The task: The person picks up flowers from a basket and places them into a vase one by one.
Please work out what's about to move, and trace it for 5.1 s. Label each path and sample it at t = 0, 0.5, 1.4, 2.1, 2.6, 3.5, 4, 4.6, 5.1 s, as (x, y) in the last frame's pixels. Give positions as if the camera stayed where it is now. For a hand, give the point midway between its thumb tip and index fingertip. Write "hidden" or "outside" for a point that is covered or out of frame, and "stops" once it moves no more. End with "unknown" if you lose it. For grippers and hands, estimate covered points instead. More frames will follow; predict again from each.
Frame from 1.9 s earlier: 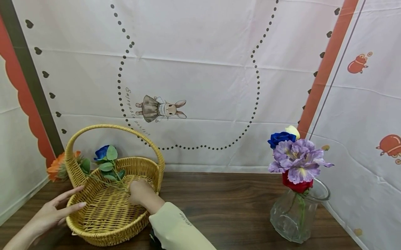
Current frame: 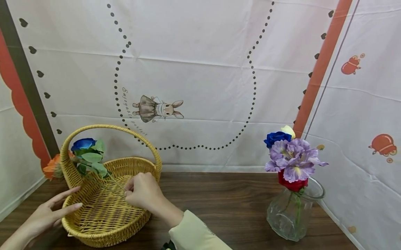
blue rose with teal-tinted petals: (86, 149) (92, 162) (115, 176) (151, 172) (184, 157) (252, 137) (306, 115) (343, 96) (327, 95)
right hand: (127, 199) (142, 206) (175, 221) (206, 224) (228, 218) (272, 209) (308, 195) (328, 169) (318, 165)

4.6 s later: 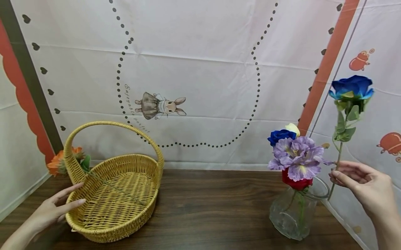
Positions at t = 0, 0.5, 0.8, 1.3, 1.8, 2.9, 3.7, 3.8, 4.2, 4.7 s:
blue rose with teal-tinted petals: (352, 93) (334, 92) (314, 110) (301, 118) (306, 126) stops
right hand: (334, 168) (323, 164) (315, 175) (313, 170) (315, 165) (321, 175) (257, 166) (245, 166) (205, 167) (176, 172)

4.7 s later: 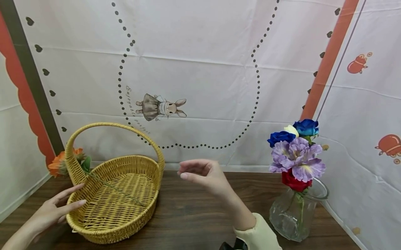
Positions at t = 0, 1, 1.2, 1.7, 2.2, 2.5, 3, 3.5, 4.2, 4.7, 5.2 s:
orange flower: (61, 165) (61, 165) (61, 165) (61, 165) (61, 165) (61, 165) (61, 165) (61, 165) (87, 145) (81, 147) (97, 151)
right hand: (177, 173) (132, 182) (128, 184) (119, 184) (116, 189) (119, 190) (118, 197) (118, 198) (123, 189) (128, 190) (142, 196)

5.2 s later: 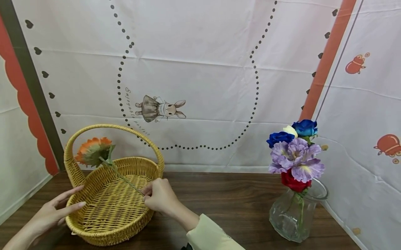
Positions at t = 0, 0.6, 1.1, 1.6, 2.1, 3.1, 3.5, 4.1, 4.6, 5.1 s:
orange flower: (96, 153) (104, 159) (106, 172) (122, 176) (135, 185) (187, 161) (212, 147) (285, 104) (368, 77) (366, 74)
right hand: (142, 198) (151, 208) (167, 219) (186, 224) (205, 231) (247, 228) (266, 230) (299, 206) (330, 174) (329, 159)

